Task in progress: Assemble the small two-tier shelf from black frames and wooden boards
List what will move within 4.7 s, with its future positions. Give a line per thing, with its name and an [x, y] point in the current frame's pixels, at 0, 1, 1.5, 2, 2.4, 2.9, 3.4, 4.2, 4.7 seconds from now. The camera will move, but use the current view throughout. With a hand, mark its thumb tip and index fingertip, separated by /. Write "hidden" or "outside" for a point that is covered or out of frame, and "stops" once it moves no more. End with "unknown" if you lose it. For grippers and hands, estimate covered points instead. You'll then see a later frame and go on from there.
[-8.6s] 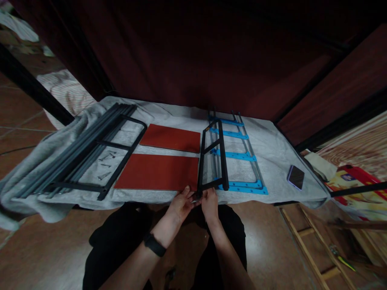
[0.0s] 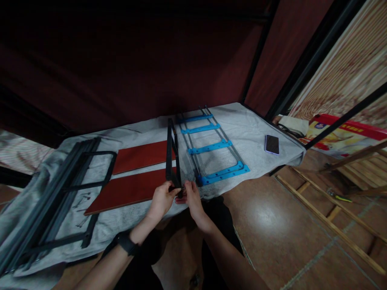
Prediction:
black metal side frame: [80, 193] [80, 193] [80, 193] [85, 199] [82, 197] [78, 196] [79, 189] [98, 186] [103, 190]
wide red-brown wooden board: [130, 191] [142, 192] stops
left hand: [179, 188]/[179, 186] [180, 194]/[185, 187] [159, 204]/[161, 191] [36, 258]/[14, 273] [27, 258]/[9, 274] [18, 258]/outside [26, 225]/[37, 217] [107, 220]/[109, 206] [127, 212]/[115, 206]
right hand: [184, 183]/[184, 187] [184, 194]/[182, 185] stops

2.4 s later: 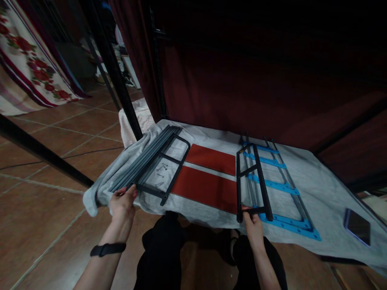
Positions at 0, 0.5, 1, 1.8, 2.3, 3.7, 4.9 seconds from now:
black metal side frame: [164, 164] [166, 163] [175, 160] [179, 163] [179, 168] [179, 165] [172, 161]
left hand: [135, 187]/[125, 190] [137, 185]/[128, 185] [160, 169]/[165, 168] [182, 194]/[184, 183] [194, 197]/[186, 186] [165, 176]/[160, 175] [168, 172]/[160, 168]

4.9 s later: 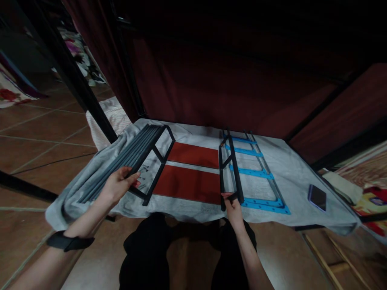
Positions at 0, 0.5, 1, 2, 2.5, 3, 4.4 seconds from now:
black metal side frame: [152, 162] [158, 159] [158, 159] [154, 156] [157, 156] [158, 155] [150, 160]
left hand: [145, 173]/[137, 171] [152, 169]/[143, 167] [150, 170]/[143, 166] [148, 166]/[142, 165] [154, 166]/[148, 166] [156, 166]/[153, 168] [139, 178]/[139, 179]
right hand: [227, 199]/[224, 195] [226, 197]/[225, 192] [229, 200]/[228, 195] [171, 199]/[167, 190] [170, 195]/[164, 187] [147, 193]/[148, 181] [146, 184]/[147, 184]

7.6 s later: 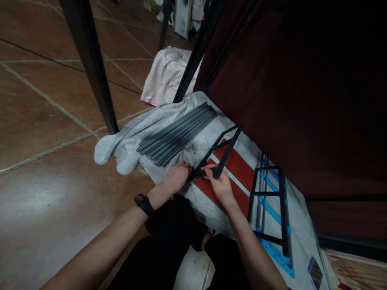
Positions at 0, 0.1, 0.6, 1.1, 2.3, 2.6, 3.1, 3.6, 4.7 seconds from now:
black metal side frame: [218, 152] [217, 151] [214, 153] [212, 149] [210, 153] [210, 154] [220, 156] [228, 160] [232, 159]
left hand: [189, 174]/[189, 178] [190, 174]/[190, 178] [189, 173]/[188, 176] [190, 171]/[187, 174] [188, 175]/[187, 179] [190, 180]/[187, 182] [188, 181]/[190, 184] [196, 189]/[192, 183] [191, 185]/[192, 184]
right hand: [206, 170]/[204, 170] [206, 170]/[204, 170] [206, 171]/[204, 171] [204, 169]/[203, 168] [203, 175]/[202, 173] [202, 178]/[201, 175] [206, 182]/[205, 178] [208, 184]/[207, 181] [208, 185]/[207, 180]

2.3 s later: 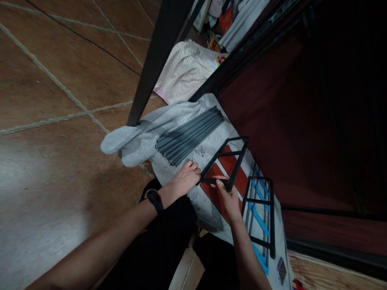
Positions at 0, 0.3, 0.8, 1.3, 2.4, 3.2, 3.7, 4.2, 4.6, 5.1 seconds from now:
black metal side frame: [227, 161] [228, 162] [235, 165] [239, 169] [242, 169] [239, 168] [240, 168] [240, 168] [232, 164] [233, 163]
left hand: [198, 177]/[196, 180] [199, 182]/[196, 184] [197, 183]/[197, 186] [204, 192]/[199, 185] [200, 187]/[199, 185] [200, 183]/[199, 184] unknown
right hand: [219, 181]/[215, 178] [219, 184]/[215, 180] [220, 187]/[217, 183] [220, 189]/[217, 186] [219, 190]/[218, 185] [218, 188]/[216, 184] [219, 189]/[216, 184] [219, 189]/[216, 184] [219, 187]/[216, 182] [230, 192]/[230, 183]

